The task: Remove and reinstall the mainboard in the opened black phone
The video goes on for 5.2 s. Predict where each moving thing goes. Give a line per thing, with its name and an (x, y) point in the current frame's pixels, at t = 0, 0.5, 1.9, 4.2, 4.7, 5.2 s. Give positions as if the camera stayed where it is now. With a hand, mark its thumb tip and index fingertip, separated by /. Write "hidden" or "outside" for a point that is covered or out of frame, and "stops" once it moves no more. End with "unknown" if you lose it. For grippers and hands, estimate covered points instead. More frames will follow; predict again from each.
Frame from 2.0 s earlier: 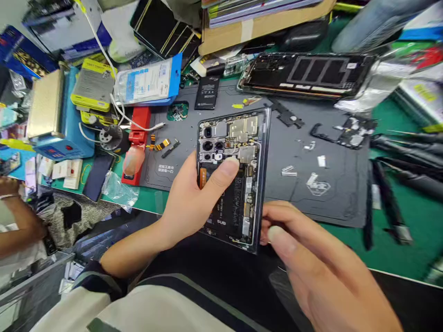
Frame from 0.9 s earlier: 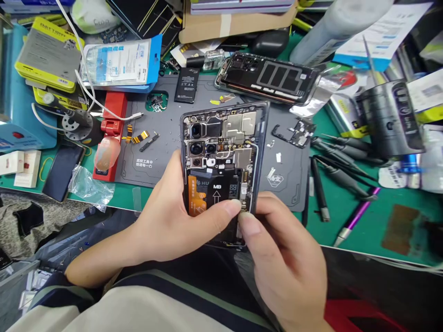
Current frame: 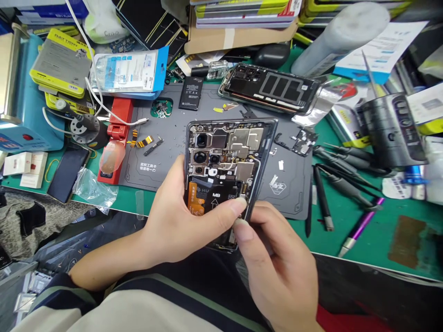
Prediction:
opened black phone with exposed mainboard: (223, 184) (235, 195) (229, 191) (209, 185) (209, 184) (216, 187)
left hand: (253, 208)/(218, 171) (256, 228)/(230, 180) (240, 217)/(226, 175) (223, 207)/(208, 176) (226, 212)/(207, 179) (233, 224)/(220, 173)
right hand: (236, 221)/(232, 232) (247, 215)/(249, 212) (239, 203)/(231, 196) unknown

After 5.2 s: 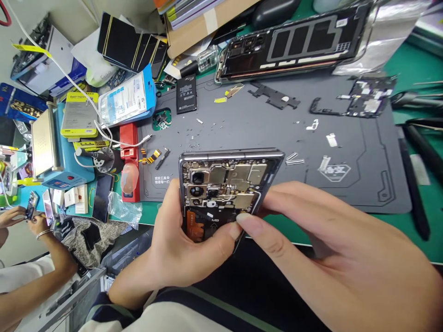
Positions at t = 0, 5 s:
opened black phone with exposed mainboard: (223, 199) (293, 245)
left hand: (255, 240)/(219, 186) (287, 276)/(237, 254)
right hand: (244, 215)/(237, 209) (263, 233)/(252, 203)

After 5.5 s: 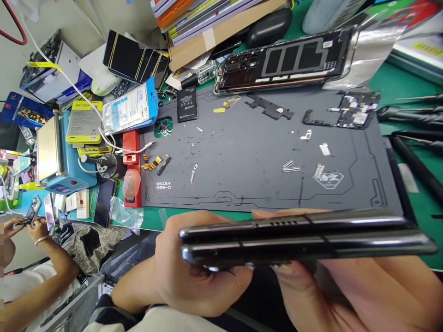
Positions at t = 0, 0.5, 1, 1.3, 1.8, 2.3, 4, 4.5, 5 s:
opened black phone with exposed mainboard: (294, 243) (308, 253) (232, 210) (230, 219) (237, 243) (247, 291) (246, 188) (240, 186) (244, 190)
left hand: (266, 268)/(227, 215) (256, 258)/(252, 253) (261, 246)/(236, 193) (262, 240)/(229, 196) (269, 323)/(254, 217) outside/(307, 271) (212, 202)/(220, 189) (220, 203)/(222, 187) (220, 196)/(227, 189)
right hand: (264, 245)/(259, 216) (272, 247)/(252, 231) (249, 222)/(247, 214) (248, 232)/(244, 214) unknown

